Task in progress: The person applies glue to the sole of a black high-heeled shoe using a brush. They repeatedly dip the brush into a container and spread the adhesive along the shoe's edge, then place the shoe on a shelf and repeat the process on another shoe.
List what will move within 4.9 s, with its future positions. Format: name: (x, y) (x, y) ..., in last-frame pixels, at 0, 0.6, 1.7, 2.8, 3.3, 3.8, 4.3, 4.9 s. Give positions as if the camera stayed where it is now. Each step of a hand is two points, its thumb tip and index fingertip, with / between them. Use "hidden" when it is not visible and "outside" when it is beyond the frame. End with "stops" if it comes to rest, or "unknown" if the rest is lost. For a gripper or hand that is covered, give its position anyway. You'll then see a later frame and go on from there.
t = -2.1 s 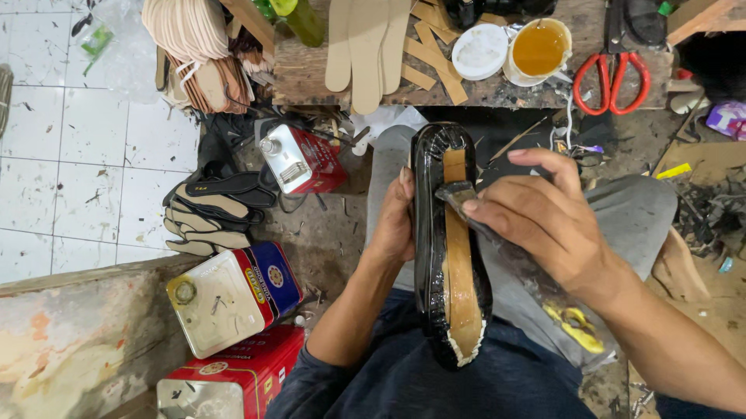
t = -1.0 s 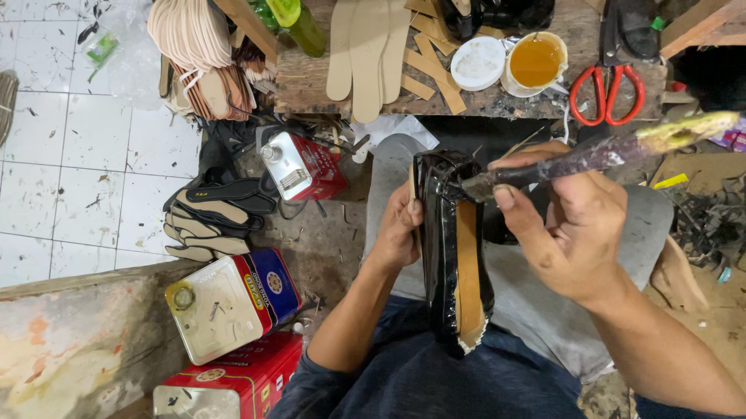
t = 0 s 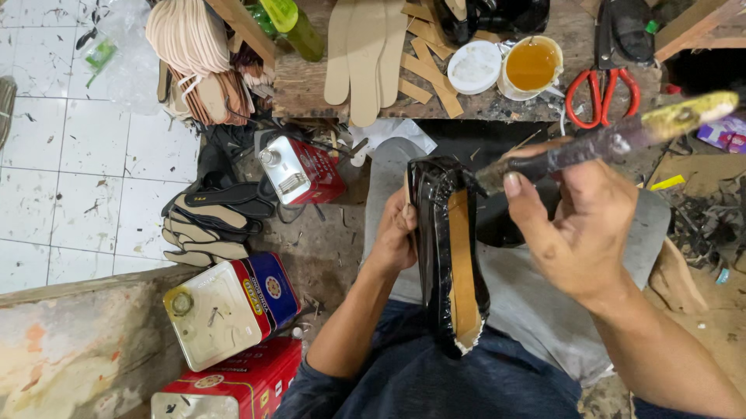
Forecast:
black high-heeled shoe: (449, 254) (446, 254) (369, 194) outside outside outside outside hidden
black high-heeled shoe: hidden hidden hidden outside outside outside outside (421, 196)
glue brush with yellow-tipped handle: (600, 142) (519, 233) (620, 185) (573, 203) (563, 200) (565, 201) (561, 193) (662, 254)
left hand: (407, 212)/(440, 193) (399, 200)/(437, 187) (334, 208)/(323, 187) outside outside outside outside (328, 156)/(350, 157)
right hand: (513, 178)/(517, 161) (490, 217)/(476, 190) (559, 191)/(561, 174) (560, 182)/(557, 181) (549, 187)/(546, 182) (550, 188)/(547, 187) (546, 184)/(547, 188) (547, 293)/(712, 228)

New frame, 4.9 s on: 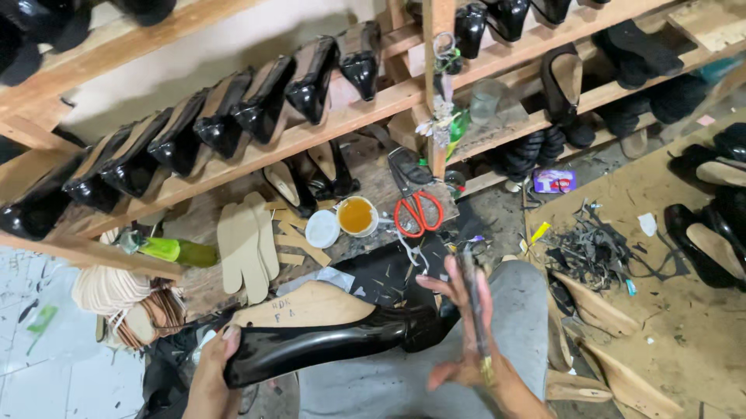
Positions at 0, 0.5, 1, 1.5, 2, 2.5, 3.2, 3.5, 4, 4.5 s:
black high-heeled shoe: (332, 332) (236, 330) (300, 379) (322, 395) outside outside outside (342, 397) (351, 409) outside
glue brush with yellow-tipped handle: (476, 312) (398, 338) (438, 202) (401, 177) (349, 338) (348, 332) (342, 333) (364, 314) (412, 175) (376, 195)
yellow-green plastic bottle: (173, 250) (173, 250) (173, 250) (173, 250) (173, 250) (172, 242) (157, 281) (149, 282) stops
left hand: (231, 335)/(260, 324) (207, 381)/(250, 276) (261, 399)/(289, 349) (297, 391)/(325, 370) outside/(363, 396) (215, 227)/(156, 236) (211, 270)/(158, 286) (367, 388)/(329, 361) outside/(330, 371) outside/(314, 381)
right hand: (425, 383)/(485, 281) (339, 367)/(358, 312) (415, 209)/(414, 206) (386, 191)/(391, 186) (333, 370)/(344, 311) (342, 355)/(349, 305) (338, 356)/(342, 304) (349, 336)/(358, 295) (387, 190)/(393, 186) (381, 208)/(383, 195)

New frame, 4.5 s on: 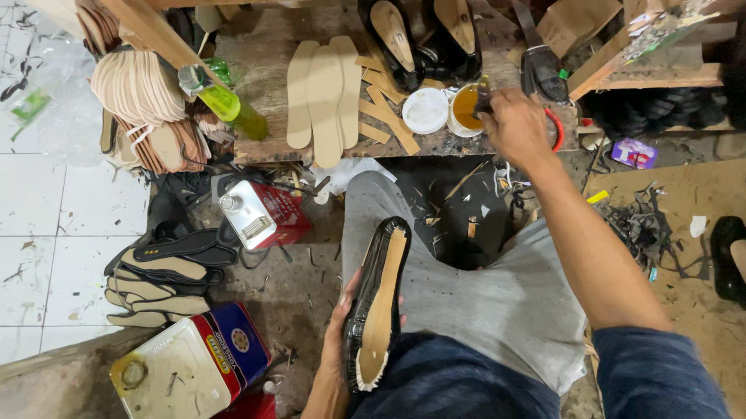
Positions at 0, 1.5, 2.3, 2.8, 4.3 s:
black high-heeled shoe: (377, 305) (433, 211) (434, 206) (427, 203) (387, 226)
glue brush with yellow-tipped handle: (483, 99) (559, 216) (554, 225) (512, 307) (506, 88)
left hand: (344, 300)/(361, 267) (391, 246)/(398, 182) (390, 243)/(398, 181) (386, 231)/(394, 177) (360, 238)/(359, 199)
right hand: (481, 117)/(491, 103) (480, 191)/(490, 170) (481, 199)/(486, 183) (457, 291)/(451, 238) (495, 111)/(514, 113)

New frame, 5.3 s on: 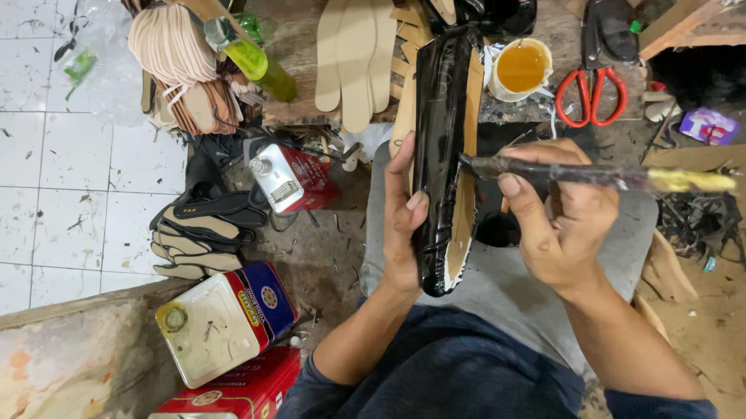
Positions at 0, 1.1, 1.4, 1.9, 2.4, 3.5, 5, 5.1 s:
black high-heeled shoe: (445, 163) (444, 168) (443, 172) (441, 174) (439, 175) (381, 232) (466, 175) (469, 177)
glue brush with yellow-tipped handle: (594, 175) (532, 268) (526, 273) (512, 307) (501, 295) (611, 54) (611, 225) (610, 231)
left hand: (420, 203)/(412, 139) (405, 180)/(413, 132) (406, 176)/(417, 134) (404, 173)/(419, 136) (402, 173)/(419, 138) (344, 241)/(366, 205) (485, 222)/(435, 197) (486, 219)/(434, 194)
right hand: (508, 183)/(514, 161) (480, 236)/(474, 218) (471, 232)/(467, 217) (463, 254)/(455, 240) (459, 259)/(453, 241) (569, 77)/(574, 72) (513, 210)/(524, 188) (514, 211)/(525, 189)

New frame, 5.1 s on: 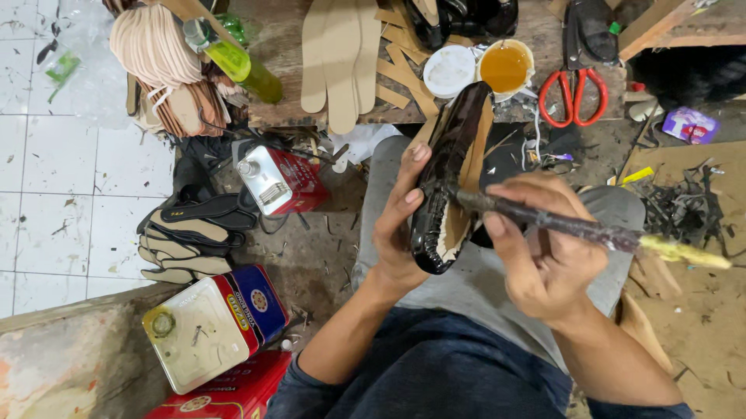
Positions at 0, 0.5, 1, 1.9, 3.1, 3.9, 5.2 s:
black high-heeled shoe: (451, 177) (448, 179) (442, 179) (441, 182) (446, 188) (446, 195) (436, 206)
glue brush with yellow-tipped handle: (589, 229) (586, 195) (581, 219) (561, 274) (529, 292) (538, 287) (516, 294)
left hand: (470, 218)/(415, 195) (464, 220)/(417, 191) (466, 222)/(416, 183) (467, 223)/(411, 180) (473, 238)/(417, 175) (466, 239)/(422, 175) (460, 257)/(422, 169)
right hand: (496, 210)/(506, 189) (493, 203)/(499, 183) (483, 212)/(496, 192) (478, 241)/(473, 220) (464, 238)/(453, 222) (471, 260)/(459, 222) (465, 247)/(453, 229)

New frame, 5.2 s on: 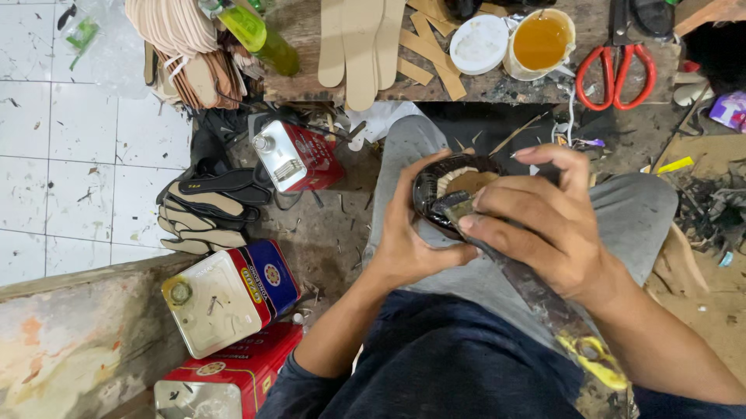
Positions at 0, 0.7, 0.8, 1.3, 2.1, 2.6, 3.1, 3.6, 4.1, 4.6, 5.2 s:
black high-heeled shoe: (455, 194) (457, 200) (456, 199) (457, 199) (464, 206) (465, 214) (464, 217) (461, 217) (451, 211) (384, 211) (428, 238)
glue brush with yellow-tipped handle: (536, 293) (523, 292) (514, 295) (515, 293) (547, 131) (550, 137) (548, 137) (551, 141) (557, 153) (494, 164) (485, 232)
left hand: (478, 249)/(442, 154) (481, 259)/(455, 163) (477, 261)/(454, 166) (478, 258)/(457, 165) (485, 256)/(455, 161) (483, 263)/(461, 169) (482, 267)/(458, 175) (483, 260)/(456, 176) (477, 251)/(442, 177) (374, 247)/(342, 177) (392, 253)/(412, 174)
right hand: (484, 240)/(473, 222) (482, 236)/(471, 220) (479, 240)/(469, 225) (478, 236)/(469, 225) (498, 194)/(498, 181) (497, 201)/(497, 186) (492, 201)/(490, 183) (496, 201)/(497, 181) (500, 196)/(502, 183) (464, 216)/(477, 132) (463, 283)/(454, 215)

